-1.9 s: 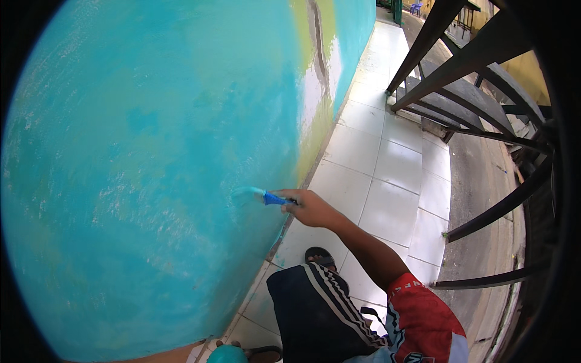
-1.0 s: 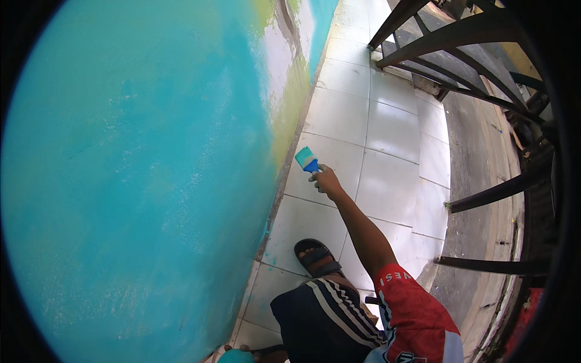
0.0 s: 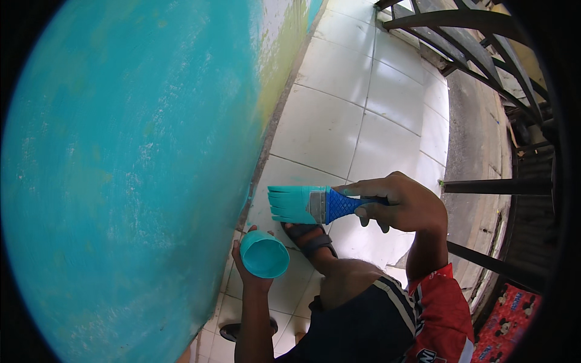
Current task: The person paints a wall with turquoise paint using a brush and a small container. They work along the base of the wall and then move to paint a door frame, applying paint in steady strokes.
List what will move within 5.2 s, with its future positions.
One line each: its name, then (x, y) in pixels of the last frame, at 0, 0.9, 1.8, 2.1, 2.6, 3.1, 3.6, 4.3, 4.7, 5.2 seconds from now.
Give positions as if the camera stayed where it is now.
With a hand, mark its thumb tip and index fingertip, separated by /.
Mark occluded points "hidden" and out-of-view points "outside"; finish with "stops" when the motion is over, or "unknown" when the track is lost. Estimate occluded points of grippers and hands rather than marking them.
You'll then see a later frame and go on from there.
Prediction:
blue-handled paintbrush: (330, 205) (299, 235) (279, 237) (280, 248) (288, 247) (293, 242) (305, 239) (319, 239) (340, 237) (324, 237)
small turquoise paint cup: (264, 255) (275, 234) (277, 234) (269, 239) (272, 237) (270, 236) (270, 234) (278, 235) (283, 234) (276, 225)
left hand: (232, 242)/(253, 227) (242, 227)/(260, 214) (240, 227)/(260, 213) (234, 232)/(253, 216) (236, 230)/(257, 215) (236, 228)/(257, 213) (236, 228)/(257, 212) (245, 226)/(267, 208) (252, 226)/(272, 210) (246, 220)/(264, 207)
right hand: (361, 211)/(337, 189) (324, 238)/(316, 231) (321, 257)/(307, 239) (307, 263)/(306, 251) (316, 264)/(310, 252) (331, 260)/(312, 247) (355, 253)/(327, 240) (352, 237)/(338, 233) (371, 234)/(356, 228) (372, 247)/(340, 229)

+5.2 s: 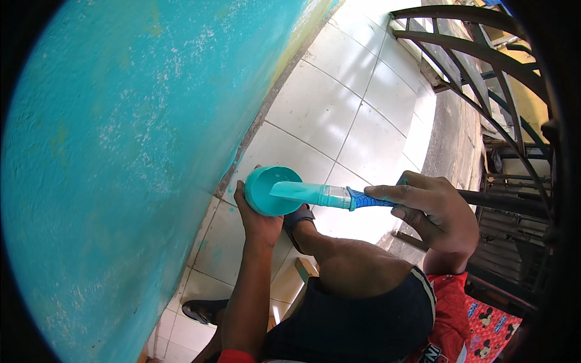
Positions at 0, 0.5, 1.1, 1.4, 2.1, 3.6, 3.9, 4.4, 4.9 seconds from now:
blue-handled paintbrush: (352, 198) (335, 187) (367, 191) (351, 202) (383, 155) (307, 78) (261, 151) (279, 103) (310, 75)
small turquoise paint cup: (272, 191) (267, 186) (266, 185) (273, 190) (269, 196) (228, 260) (227, 261) (223, 268) (227, 268)
left hand: (239, 181)/(262, 169) (235, 178)/(260, 163) (234, 179)/(259, 165) (244, 179)/(265, 168) (244, 187)/(266, 174) (219, 247)/(236, 224) (219, 248)/(230, 223) (215, 243)/(241, 233) (219, 247)/(244, 230)
right hand: (397, 212)/(374, 189) (376, 207)/(352, 189) (404, 216)/(386, 192) (388, 216)/(372, 198) (403, 169)/(386, 158) (306, 93)/(304, 89) (276, 162)/(270, 150) (288, 122)/(286, 111) (309, 96)/(308, 83)

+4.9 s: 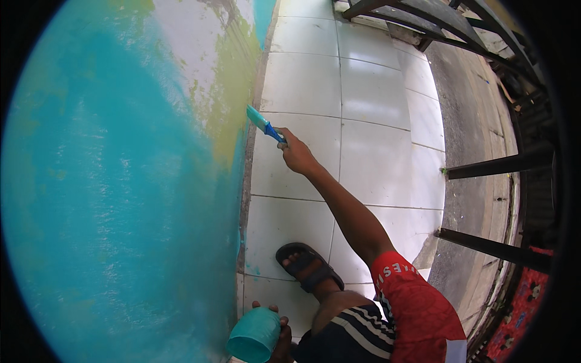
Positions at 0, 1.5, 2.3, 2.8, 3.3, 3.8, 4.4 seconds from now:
blue-handled paintbrush: (270, 130) (239, 210) (240, 182) (224, 146) (249, 182) (260, 162) (205, 54)
small turquoise paint cup: (254, 336) (258, 333) (246, 346) (246, 337) hidden hidden hidden
left hand: (245, 321)/(262, 303) (248, 318)/(262, 307) (238, 332)/(250, 323) (238, 347)/(238, 333) (234, 358)/(235, 345) outside/(243, 358) outside/(243, 359)
right hand: (279, 153)/(272, 139) (271, 209)/(247, 197) (276, 180)/(250, 169) (253, 161)/(232, 142) (276, 214)/(262, 201) (288, 166)/(278, 154) (234, 57)/(227, 50)

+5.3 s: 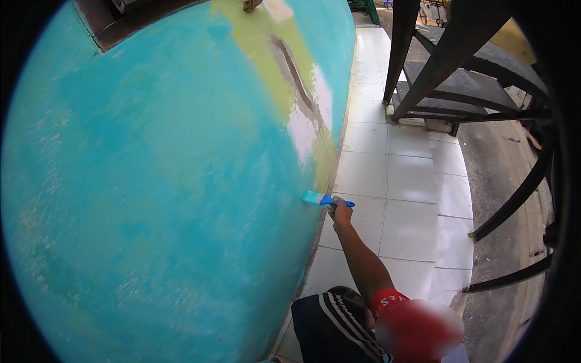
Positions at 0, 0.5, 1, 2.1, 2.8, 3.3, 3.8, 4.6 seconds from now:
blue-handled paintbrush: (327, 200) (337, 143) (238, 309) hidden hidden hidden hidden hidden
left hand: outside/(269, 359) outside outside unknown
right hand: (334, 198)/(331, 197) (356, 151)/(347, 144) (246, 298)/(240, 290) unknown

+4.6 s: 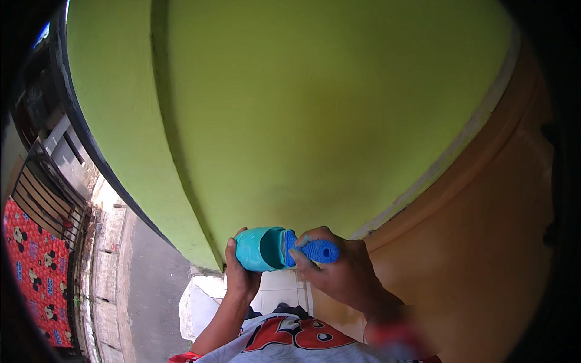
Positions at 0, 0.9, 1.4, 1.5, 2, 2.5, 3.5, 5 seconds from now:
blue-handled paintbrush: (293, 249) (275, 250) (311, 238) (307, 243) (333, 245) (301, 255) hidden hidden
small turquoise paint cup: (261, 249) (256, 248) (253, 246) (253, 247) (259, 245) (247, 242) hidden hidden
left hand: (227, 239)/(247, 230) (223, 238)/(244, 229) (220, 241)/(240, 230) (219, 241)/(240, 230) (222, 241)/(245, 232) (218, 241)/(240, 234) (172, 245)/(188, 234) (181, 258)/(194, 249)
right hand: (293, 259)/(305, 244) (295, 251)/(304, 237) (338, 233)/(347, 223) (331, 235)/(340, 226) (366, 254)/(381, 239) (328, 262)/(333, 246) unknown

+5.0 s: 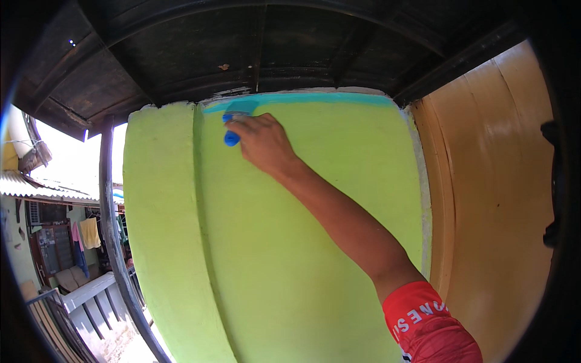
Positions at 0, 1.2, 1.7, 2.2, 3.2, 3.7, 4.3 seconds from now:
blue-handled paintbrush: (233, 121) (242, 285) (224, 157) (254, 153) (233, 136) (359, 102) (265, 111)
right hand: (245, 135)/(230, 125) (265, 284)/(247, 282) (244, 170)/(225, 158) (260, 146)/(266, 139) (249, 146)/(237, 137) (367, 92)/(375, 94) (268, 110)/(273, 107)

